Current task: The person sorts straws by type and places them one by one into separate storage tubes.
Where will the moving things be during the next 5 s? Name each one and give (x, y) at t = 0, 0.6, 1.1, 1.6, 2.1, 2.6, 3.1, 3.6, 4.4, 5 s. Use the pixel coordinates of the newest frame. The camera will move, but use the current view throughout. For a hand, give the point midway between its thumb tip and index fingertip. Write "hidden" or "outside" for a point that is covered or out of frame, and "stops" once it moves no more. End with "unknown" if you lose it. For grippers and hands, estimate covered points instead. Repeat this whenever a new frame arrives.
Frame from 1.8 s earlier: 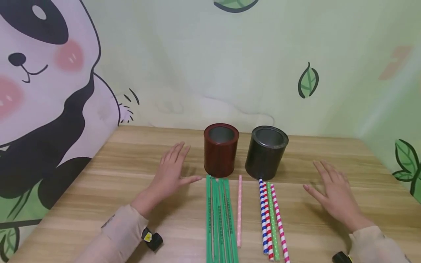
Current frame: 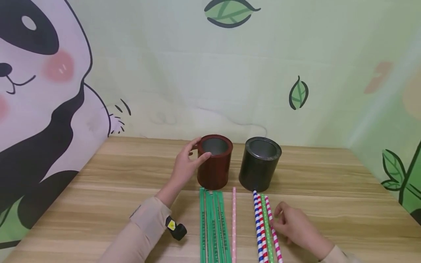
magenta and white striped straw: (274, 229) (282, 228) (282, 207) (268, 157) (248, 116) (227, 132) (225, 138) (214, 139) stops
right hand: (265, 214) (269, 215) (270, 190) (262, 148) (244, 113) (226, 126) (221, 135) (222, 136) (241, 153) (250, 179)

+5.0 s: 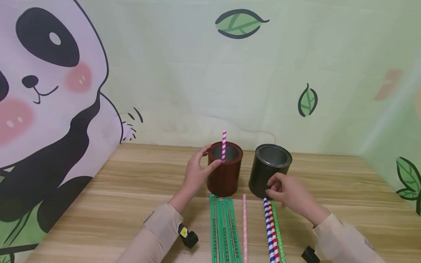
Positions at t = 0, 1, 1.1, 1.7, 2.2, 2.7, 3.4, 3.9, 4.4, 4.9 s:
green polka-dot straw: (278, 234) (282, 242) (284, 240) (290, 237) (296, 228) (293, 202) (270, 148) (256, 124) (242, 134) (234, 144)
right hand: (261, 185) (266, 206) (266, 206) (269, 202) (274, 192) (274, 167) (268, 123) (261, 105) (246, 114) (235, 127)

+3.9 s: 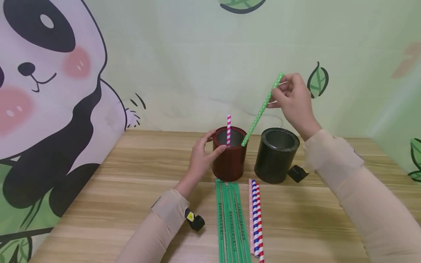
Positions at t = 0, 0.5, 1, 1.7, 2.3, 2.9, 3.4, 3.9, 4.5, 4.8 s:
green polka-dot straw: (262, 110) (247, 120) (239, 131) (234, 134) stops
right hand: (267, 89) (251, 99) (240, 113) (234, 120) (243, 115) (251, 139) (253, 165) (255, 183) (252, 193) (251, 192)

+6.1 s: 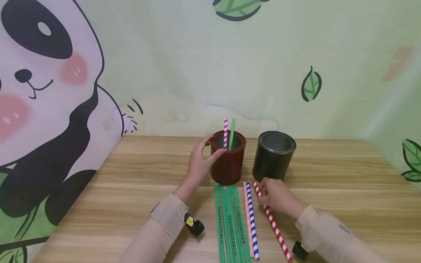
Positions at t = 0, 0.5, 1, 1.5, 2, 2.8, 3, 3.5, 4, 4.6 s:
red and white striped straw: (272, 221) (274, 207) (273, 174) (268, 138) (262, 108) (244, 121) (242, 125) (239, 132) (237, 134) (234, 136)
right hand: (252, 191) (256, 176) (260, 147) (262, 117) (262, 93) (245, 105) (242, 111) (237, 121) (235, 126) (238, 124)

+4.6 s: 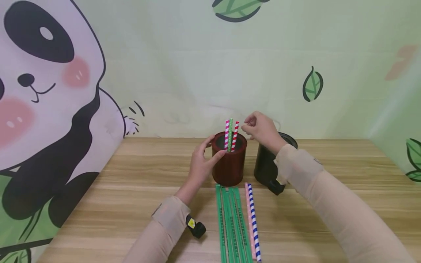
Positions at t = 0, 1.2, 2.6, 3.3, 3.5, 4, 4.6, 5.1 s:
blue and white striped straw: (255, 222) (255, 222) (255, 222) (255, 222) (254, 222) (258, 221) (261, 221) (264, 221)
right hand: (239, 125) (250, 136) (251, 179) (247, 193) stops

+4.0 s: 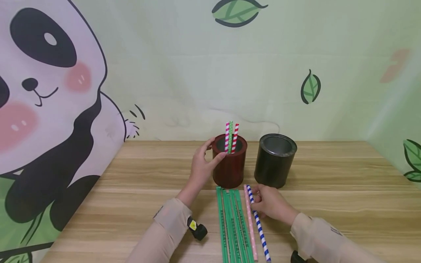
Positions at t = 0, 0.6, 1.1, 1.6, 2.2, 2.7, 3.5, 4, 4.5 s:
blue and white striped straw: (259, 223) (262, 223) (264, 222) (267, 221) (269, 202) (270, 174) (261, 120) (252, 116) (242, 130)
right hand: (246, 194) (246, 195) (246, 194) (249, 196) (255, 176) (259, 151) (259, 104) (253, 103) (240, 119)

